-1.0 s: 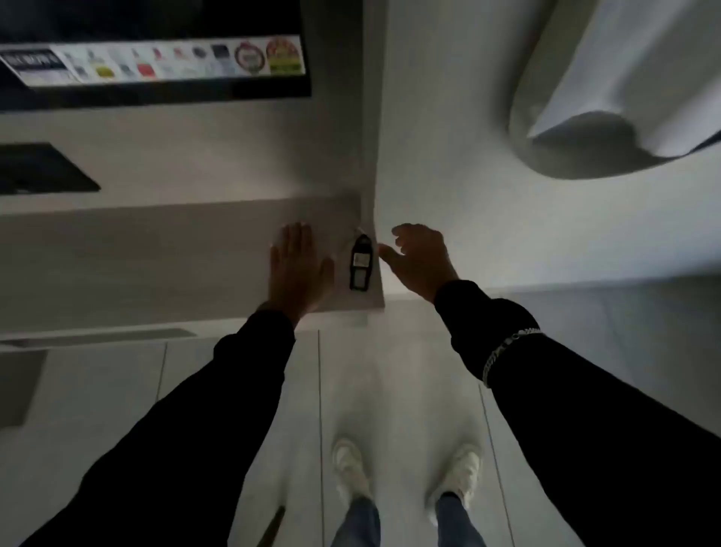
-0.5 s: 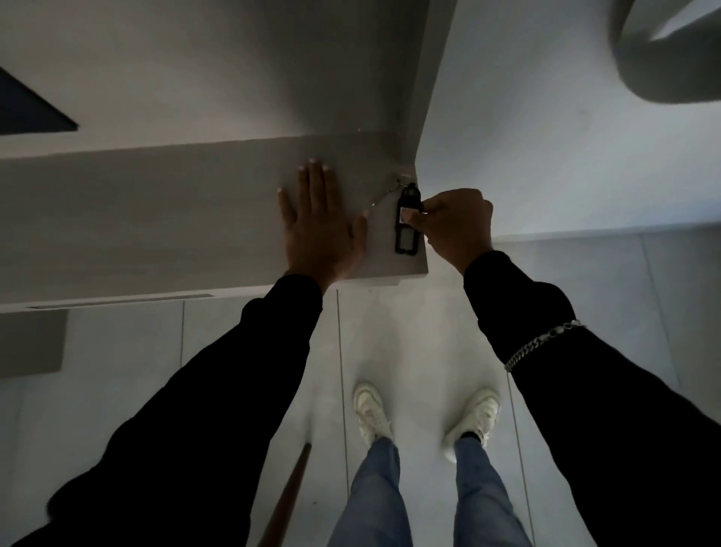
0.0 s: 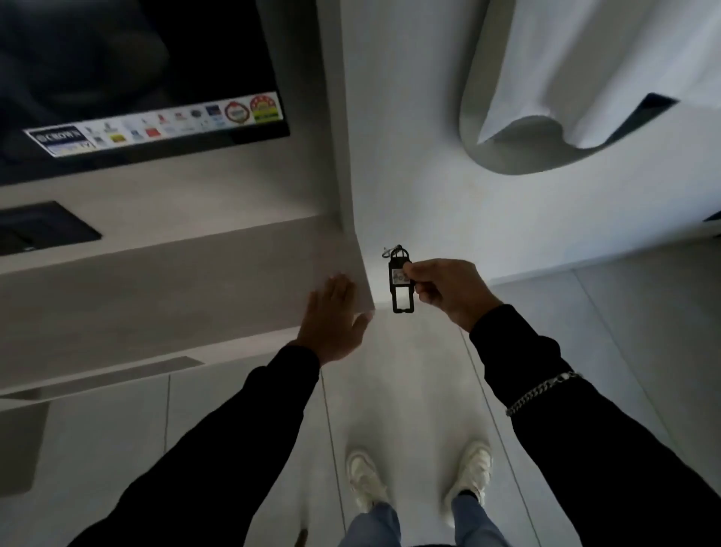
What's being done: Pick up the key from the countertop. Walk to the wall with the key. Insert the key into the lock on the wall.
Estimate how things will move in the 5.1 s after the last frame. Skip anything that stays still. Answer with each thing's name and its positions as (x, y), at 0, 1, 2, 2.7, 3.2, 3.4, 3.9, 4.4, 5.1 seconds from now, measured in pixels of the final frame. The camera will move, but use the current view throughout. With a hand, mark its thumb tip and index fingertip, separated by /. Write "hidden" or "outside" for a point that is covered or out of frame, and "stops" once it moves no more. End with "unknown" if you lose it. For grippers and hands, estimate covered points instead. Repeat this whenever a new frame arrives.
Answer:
key with black numbered fob: (400, 279) outside outside outside outside outside outside outside outside
left hand: (365, 313)/(349, 279) outside outside outside outside outside outside outside outside
right hand: (405, 271)/(406, 275) outside outside outside outside outside outside outside outside

